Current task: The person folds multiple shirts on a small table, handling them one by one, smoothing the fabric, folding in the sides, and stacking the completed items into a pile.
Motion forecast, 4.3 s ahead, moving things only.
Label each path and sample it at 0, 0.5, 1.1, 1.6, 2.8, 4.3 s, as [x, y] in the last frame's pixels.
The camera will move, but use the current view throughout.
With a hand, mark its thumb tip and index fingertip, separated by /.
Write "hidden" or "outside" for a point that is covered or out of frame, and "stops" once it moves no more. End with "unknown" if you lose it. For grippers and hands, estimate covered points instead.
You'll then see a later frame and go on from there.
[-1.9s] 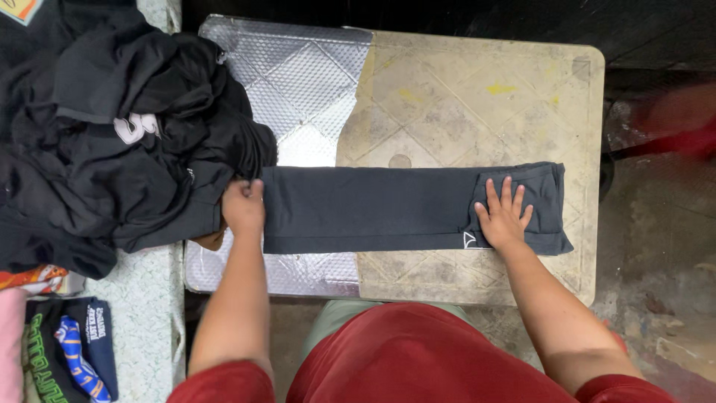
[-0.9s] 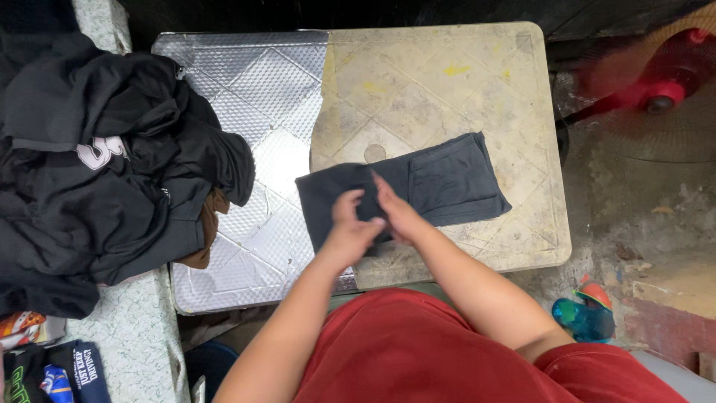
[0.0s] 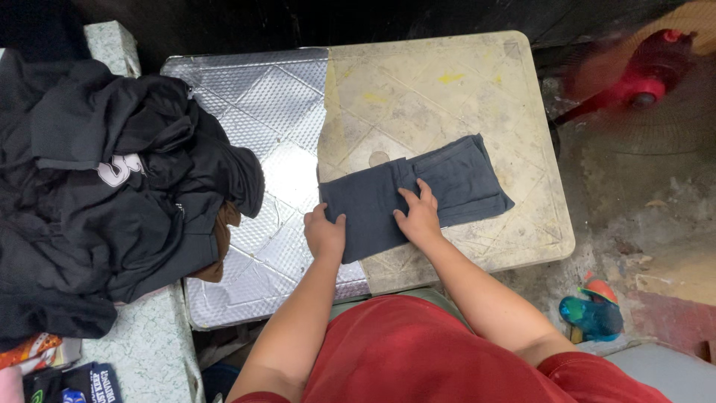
dark gray T-shirt with white lettering: [409, 197] [417, 193] [446, 186] [439, 175] [367, 189] outside
left hand: [343, 217]/[323, 206] [350, 210]/[338, 206] [391, 190]/[381, 187] [426, 178]/[411, 174] [358, 212]/[322, 190] outside
right hand: [396, 215]/[401, 190] [367, 226]/[373, 197] [466, 179]/[465, 157] [452, 189]/[469, 162] [386, 203]/[393, 174] outside

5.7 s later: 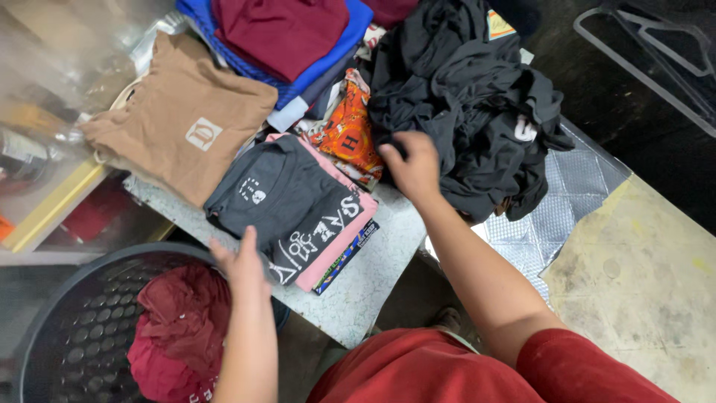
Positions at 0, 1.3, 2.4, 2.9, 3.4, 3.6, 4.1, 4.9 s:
plain black T-shirt: hidden outside outside [646, 205] outside outside [655, 250] [656, 259]
charcoal T-shirt with red print: hidden [493, 137] [458, 124] stops
left hand: [252, 226]/[213, 231] [584, 198]/[605, 179] outside [690, 84]/[709, 71] outside [667, 132]/[672, 116] [547, 299]/[561, 282] [533, 272]/[533, 271]
right hand: [388, 151]/[397, 140] outside outside outside unknown

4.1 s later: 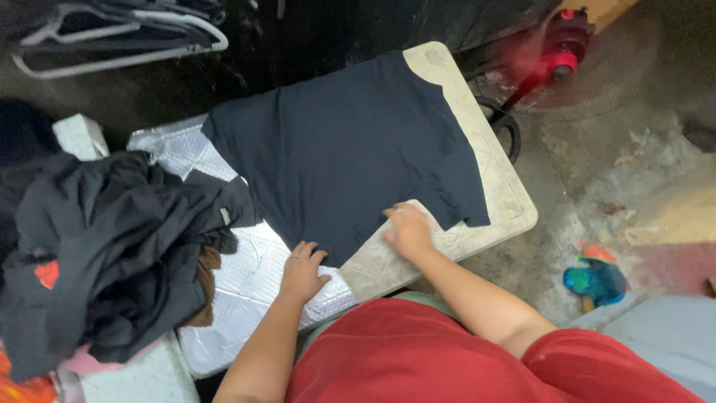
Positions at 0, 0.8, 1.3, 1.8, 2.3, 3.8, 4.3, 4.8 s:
plain black T-shirt: [347, 157] [353, 165] [380, 78] [371, 71] [354, 117] [325, 171] [333, 184] [333, 203]
left hand: [329, 279]/[325, 253] [293, 282]/[298, 274] [211, 78]/[213, 67] [202, 127]/[200, 110] [223, 200]/[220, 187] [238, 233]/[213, 227] [249, 271]/[241, 258] [244, 301]/[241, 286]
right hand: [385, 239]/[387, 213] [484, 216]/[466, 202] [540, 42]/[536, 25] [540, 63]/[530, 45] [509, 108]/[491, 99] [421, 155]/[439, 129] [467, 190]/[462, 191] [463, 224]/[460, 216]

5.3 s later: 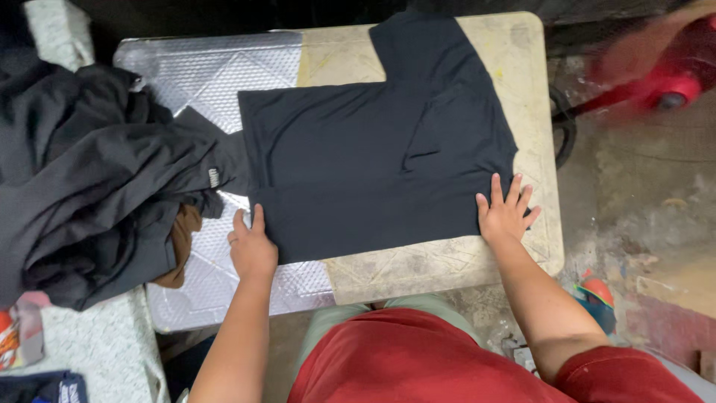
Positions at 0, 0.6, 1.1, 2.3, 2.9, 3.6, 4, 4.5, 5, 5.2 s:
plain black T-shirt: [383, 166] [381, 176] [392, 177] [391, 156] [396, 157] [416, 146] [401, 185] [382, 184] [374, 187] [380, 187]
left hand: [264, 237]/[259, 205] [427, 183]/[422, 156] [427, 150]/[425, 144] [387, 213]/[381, 201] [303, 169]/[295, 150] [306, 105]/[307, 95] [281, 204]/[289, 206] [396, 198]/[399, 186] [365, 187]/[355, 169] [283, 189]/[269, 177]
right hand: [477, 196]/[494, 175] [459, 185]/[475, 161] [469, 152]/[462, 114] [467, 202]/[475, 174] [480, 148]/[489, 139] [500, 43]/[498, 27] [505, 174]/[499, 151] [480, 184]/[477, 157] [472, 181]/[476, 150] [428, 184]/[434, 154]

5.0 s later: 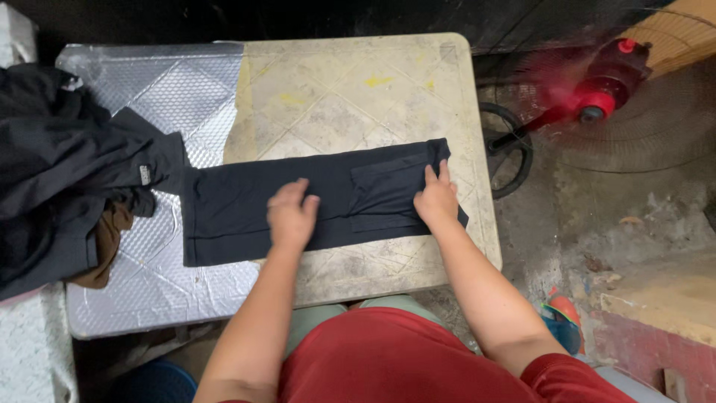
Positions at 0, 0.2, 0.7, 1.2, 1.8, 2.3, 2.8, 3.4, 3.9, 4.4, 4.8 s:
plain black T-shirt: [324, 201] [330, 202] [334, 203] [333, 205] [366, 183] [387, 187] [406, 187] [419, 190] [414, 191] [332, 149] [334, 172]
left hand: [314, 202]/[305, 183] [233, 203]/[219, 191] [206, 178]/[190, 164] [219, 195]/[183, 185] [308, 207]/[290, 178] [317, 205]/[294, 191] [371, 213]/[370, 195] [396, 192]/[374, 186] [397, 185]/[385, 171] [345, 173]/[350, 158] [333, 190]/[316, 169]
right hand: [422, 196]/[425, 167] [375, 199]/[380, 170] unknown

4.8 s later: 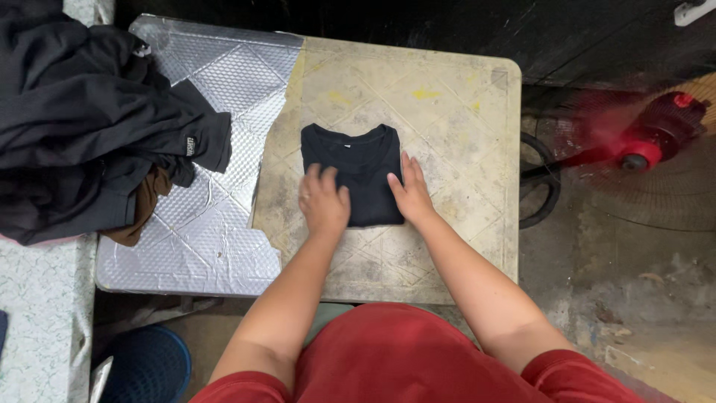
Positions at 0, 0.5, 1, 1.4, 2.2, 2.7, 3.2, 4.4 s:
plain black T-shirt: [352, 177] [347, 185] [322, 208] outside outside outside outside hidden
charcoal T-shirt with red print: [89, 123] [89, 123] [89, 123] [89, 123] [89, 123] [51, 137] [285, 155] [322, 156]
left hand: [349, 195]/[334, 172] [335, 201]/[301, 164] [293, 222]/[285, 185] outside outside outside [188, 280]/[172, 210] [224, 101]/[292, 113]
right hand: [391, 177]/[405, 153] [374, 186]/[380, 157] [354, 197]/[352, 169] [69, 218]/[29, 174] outside [1, 170]/outside [128, 171]/[106, 110] [361, 273]/[357, 252]

